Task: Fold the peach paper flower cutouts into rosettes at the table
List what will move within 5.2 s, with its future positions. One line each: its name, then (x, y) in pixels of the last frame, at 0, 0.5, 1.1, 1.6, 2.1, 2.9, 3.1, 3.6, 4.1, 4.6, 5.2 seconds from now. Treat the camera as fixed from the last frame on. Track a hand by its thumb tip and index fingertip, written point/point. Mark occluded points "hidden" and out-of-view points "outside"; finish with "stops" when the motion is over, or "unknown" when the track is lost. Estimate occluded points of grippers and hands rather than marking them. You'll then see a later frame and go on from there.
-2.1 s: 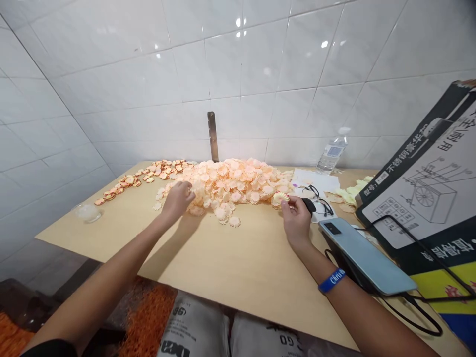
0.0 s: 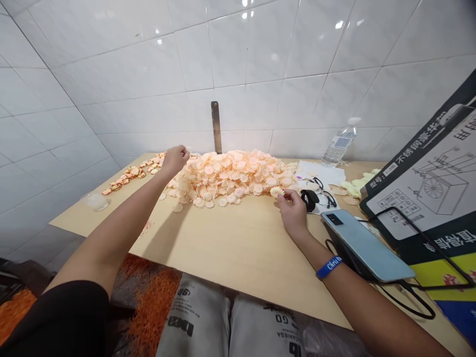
small stack of peach paper flower cutouts: (277, 192) (281, 192) (296, 212) (302, 218) stops
left hand: (188, 154)/(187, 159) (263, 228)/(261, 218) (222, 218)/(217, 205) (233, 238)/(239, 226) (238, 224)/(237, 211) (215, 232)/(213, 219) (237, 235)/(236, 220) (153, 240)/(158, 226) (123, 242)/(129, 229) (102, 229)/(110, 220) (146, 211)/(157, 210)
right hand: (278, 194)/(279, 195) (285, 192)/(284, 194) (300, 214)/(300, 207) (262, 224)/(269, 210) (268, 210)/(263, 207) (221, 230)/(224, 214) (256, 225)/(252, 216) (206, 233)/(221, 216) (209, 234)/(223, 218) (150, 233)/(174, 215) (173, 227)/(185, 215)

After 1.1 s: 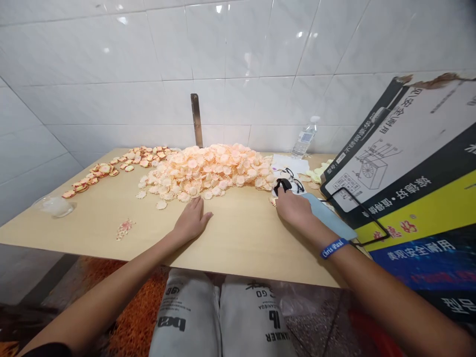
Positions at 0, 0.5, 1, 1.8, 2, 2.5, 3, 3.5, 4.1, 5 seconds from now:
left hand: (209, 213)/(203, 201) (222, 230)/(227, 217) (226, 216)/(224, 204) (204, 226)/(201, 214) (226, 226)/(223, 212) (139, 242)/(142, 227) (101, 249)/(107, 235) (71, 238)/(80, 228) (126, 213)/(137, 211) (129, 202)/(128, 187)
right hand: (278, 202)/(277, 196) (247, 214)/(252, 201) (252, 200)/(247, 198) (211, 223)/(211, 208) (243, 214)/(238, 207) (195, 228)/(208, 211) (199, 228)/(210, 212) (132, 236)/(158, 215) (159, 226)/(171, 213) (179, 180)/(165, 178)

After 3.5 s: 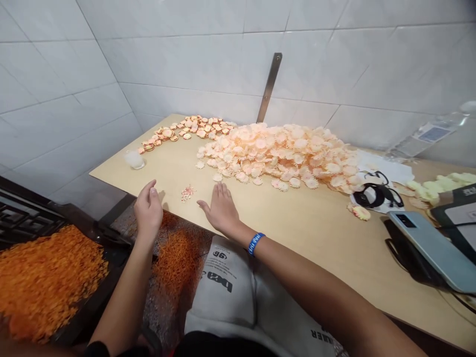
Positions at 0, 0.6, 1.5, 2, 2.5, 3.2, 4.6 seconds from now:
small stack of peach paper flower cutouts: (360, 211) (360, 211) (360, 211) (360, 211) (358, 206) (330, 172) (335, 176)
left hand: (153, 189)/(157, 181) (192, 177)/(197, 177) (205, 168)/(202, 153) (245, 129)/(242, 125) (324, 184)/(339, 182) (324, 170)/(332, 168) (335, 179)/(338, 173)
right hand: (197, 199)/(215, 185) (221, 197)/(227, 186) (255, 156)/(234, 150) (294, 181)/(280, 181) (368, 212)/(365, 210) (337, 173)/(334, 169) (340, 176)/(335, 183)

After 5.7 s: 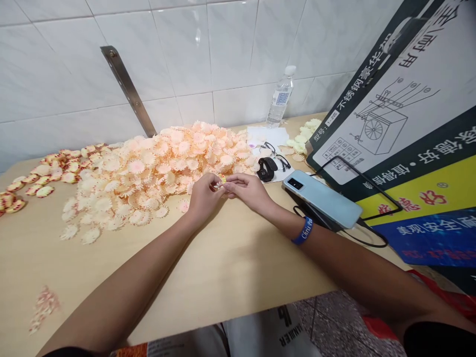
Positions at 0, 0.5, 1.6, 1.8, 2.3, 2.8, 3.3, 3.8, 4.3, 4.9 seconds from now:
small stack of peach paper flower cutouts: (222, 182) (237, 172) (225, 177) (225, 179) (223, 178) (231, 176) (228, 179) (225, 179) (230, 179) (231, 178)
left hand: (225, 186)/(220, 189) (207, 170)/(210, 178) (225, 180)/(227, 181) (229, 180)/(227, 188) (228, 180)/(218, 189) (202, 166)/(204, 181) (229, 182)/(228, 176) (229, 181)/(224, 183) (232, 185)/(225, 186) (227, 184)/(225, 175)
right hand: (222, 184)/(224, 183) (234, 173)/(238, 176) (230, 176)/(229, 182) (229, 179)/(230, 180) (226, 183)/(227, 179) (230, 176)/(237, 180) (227, 182)/(225, 179) (228, 180)/(230, 180) (226, 182)/(233, 178) (230, 177)/(232, 166)

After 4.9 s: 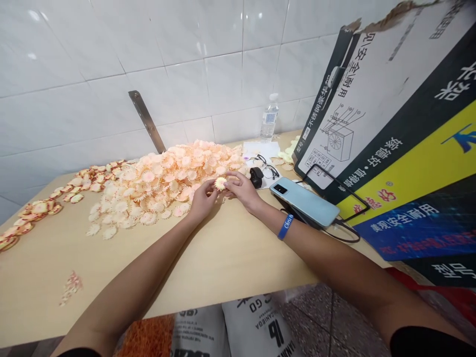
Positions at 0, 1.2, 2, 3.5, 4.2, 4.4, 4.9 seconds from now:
left hand: (221, 190)/(220, 183) (221, 187)/(220, 189) (220, 190)/(220, 182) (222, 189)/(224, 187) (217, 186)/(217, 191) (224, 189)/(220, 191) (218, 185)/(213, 193)
right hand: (222, 184)/(225, 175) (221, 187)/(224, 193) (222, 185)/(225, 185) (223, 185)/(220, 182) (220, 186)/(226, 195) (220, 188)/(221, 190) (229, 175)/(233, 185)

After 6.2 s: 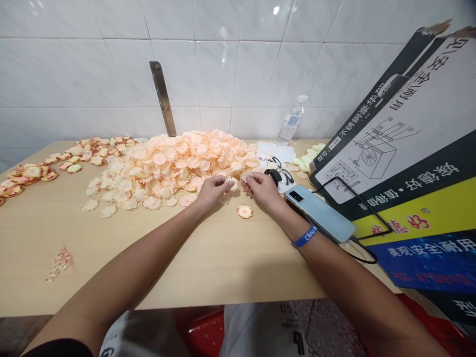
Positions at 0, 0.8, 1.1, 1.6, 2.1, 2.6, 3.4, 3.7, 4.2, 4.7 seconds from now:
small stack of peach paper flower cutouts: (245, 211) (245, 211) (245, 211) (240, 186) (231, 186) (230, 188) (231, 187) (230, 186) (235, 190) (231, 185)
left hand: (238, 181)/(229, 189) (223, 174)/(223, 175) (221, 175)/(227, 173) (238, 186)/(238, 181) (237, 187)/(236, 193) (237, 181)/(228, 196) (239, 181)/(234, 190) (237, 178)/(228, 196) (239, 183)/(232, 200) (237, 184)/(234, 190)
right hand: (243, 176)/(244, 184) (244, 178)/(242, 178) (235, 195)/(247, 201) (240, 184)/(241, 188) (235, 186)/(236, 187) (232, 192)/(233, 185) (241, 181)/(241, 184) (233, 186)/(234, 186) (249, 172)/(250, 176) (244, 176)/(247, 181)

